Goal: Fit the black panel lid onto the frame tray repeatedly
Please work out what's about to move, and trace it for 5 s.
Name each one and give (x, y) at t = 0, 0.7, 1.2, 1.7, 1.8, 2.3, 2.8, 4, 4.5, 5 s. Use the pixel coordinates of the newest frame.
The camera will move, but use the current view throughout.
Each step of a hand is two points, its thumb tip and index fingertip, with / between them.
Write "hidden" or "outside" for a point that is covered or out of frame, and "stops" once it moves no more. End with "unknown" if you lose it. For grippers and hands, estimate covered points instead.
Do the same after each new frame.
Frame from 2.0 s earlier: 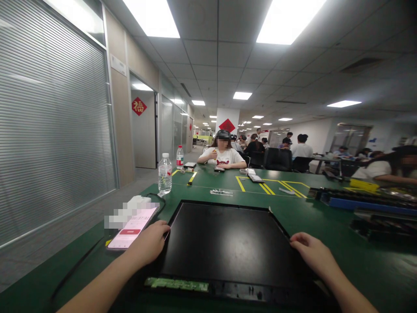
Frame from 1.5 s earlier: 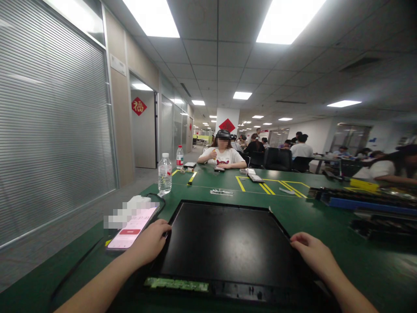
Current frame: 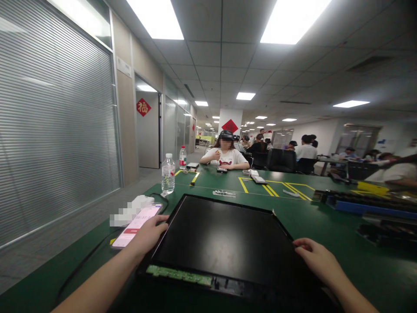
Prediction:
black flat panel lid: (231, 237) (232, 235) (232, 236) (233, 233) (233, 230) (231, 224) (241, 225) hidden hidden (330, 233)
left hand: (169, 226)/(172, 218) (177, 225)/(179, 215) (177, 224)/(180, 220) (178, 219)/(181, 212) (178, 219)/(182, 210) (169, 210)/(174, 200) (174, 213)/(179, 204) (181, 245)/(188, 236) stops
right hand: (299, 248)/(294, 246) (299, 248)/(294, 246) (299, 248)/(294, 246) (298, 246)/(294, 242) (297, 244)/(295, 240) (300, 233)/(295, 233) (310, 230)/(299, 226) unknown

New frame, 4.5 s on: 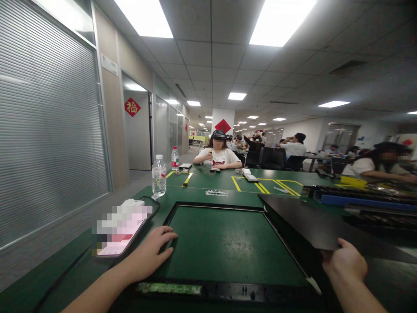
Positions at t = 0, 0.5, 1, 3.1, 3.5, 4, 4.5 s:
black flat panel lid: hidden (315, 225) (314, 225) (267, 204) (237, 212) (232, 213) (227, 222)
left hand: (171, 247)/(179, 237) (172, 247)/(179, 237) (172, 248)/(179, 238) (168, 215)/(168, 207) (167, 219)/(167, 205) (168, 220)/(165, 215) (172, 227)/(170, 208)

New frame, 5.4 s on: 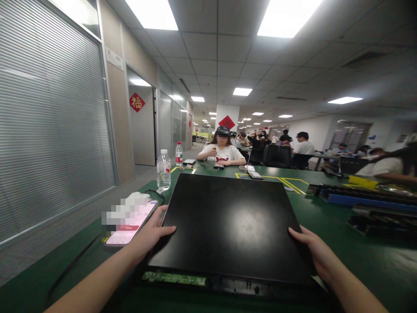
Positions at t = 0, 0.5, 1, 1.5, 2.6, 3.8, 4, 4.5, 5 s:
black flat panel lid: (231, 223) (230, 226) (230, 227) (231, 228) (222, 230) (226, 232) stops
right hand: (288, 230)/(282, 221) (286, 231)/(281, 223) (285, 230)/(281, 223) (284, 233)/(280, 229) (290, 225)/(287, 219) (291, 227)/(287, 225) (291, 226)/(288, 225) (293, 227)/(289, 227) (286, 233)/(284, 231)

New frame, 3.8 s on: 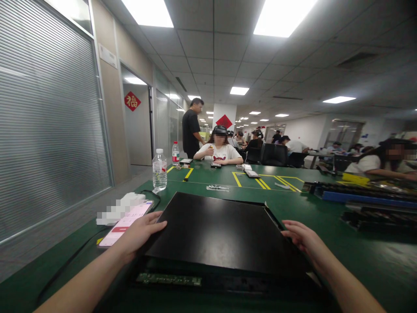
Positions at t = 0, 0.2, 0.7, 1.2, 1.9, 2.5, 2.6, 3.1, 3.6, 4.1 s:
left hand: (172, 221)/(170, 211) (172, 221)/(170, 211) (173, 221)/(172, 212) (172, 219)/(171, 214) (175, 225)/(173, 215) (171, 221)/(173, 212) (171, 222)/(172, 213) (167, 230)/(170, 220) (167, 231)/(168, 222) (166, 235)/(168, 225)
right hand: (285, 223)/(282, 222) (285, 223)/(282, 222) (288, 224)/(284, 224) (280, 230)/(279, 229) (279, 231)/(279, 228) (281, 231)/(281, 227) (281, 231)/(281, 226) (282, 232)/(281, 227) (282, 232)/(281, 231) (283, 232)/(280, 231)

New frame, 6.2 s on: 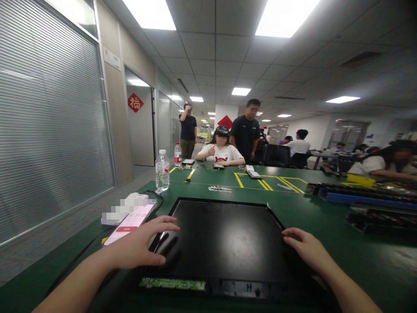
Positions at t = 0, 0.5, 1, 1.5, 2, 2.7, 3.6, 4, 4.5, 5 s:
black flat panel lid: (225, 237) (225, 237) (225, 237) (225, 237) (225, 237) (225, 237) (225, 237) (225, 237) (223, 228) (223, 226)
black frame tray with green circuit strip: (226, 287) (226, 287) (226, 287) (226, 287) (226, 287) (226, 287) (226, 287) (226, 287) (223, 269) (219, 264)
left hand: (160, 261)/(177, 229) (154, 275)/(178, 236) (155, 271)/(180, 237) (155, 269)/(177, 242) (159, 271)/(180, 239) (166, 229)/(171, 224) (160, 229)/(167, 215) (161, 227)/(168, 223) (162, 216)/(167, 212) (168, 214)/(167, 207)
right hand: (286, 237)/(282, 235) (287, 238)/(282, 236) (287, 238)/(283, 236) (287, 237)/(284, 236) (287, 238)/(283, 236) (287, 237)/(282, 236) (289, 236)/(284, 235) (294, 236)/(291, 233) (292, 236)/(287, 233) (290, 236)/(285, 232)

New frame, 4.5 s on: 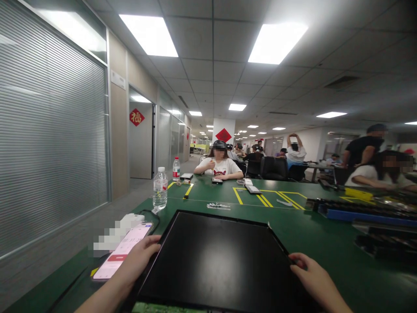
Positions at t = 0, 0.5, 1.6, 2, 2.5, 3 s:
black flat panel lid: (222, 257) (222, 254) (221, 261) (221, 260) (219, 257) (222, 248)
left hand: (159, 244)/(164, 238) (166, 241)/(164, 232) (172, 252)/(175, 242) (171, 253)/(174, 244) (172, 245)/(173, 236) (169, 238)/(171, 223)
right hand: (294, 264)/(289, 260) (293, 264)/(287, 259) (291, 264)/(286, 258) (290, 264)/(286, 258) (291, 265)/(286, 255) (292, 253)/(288, 256)

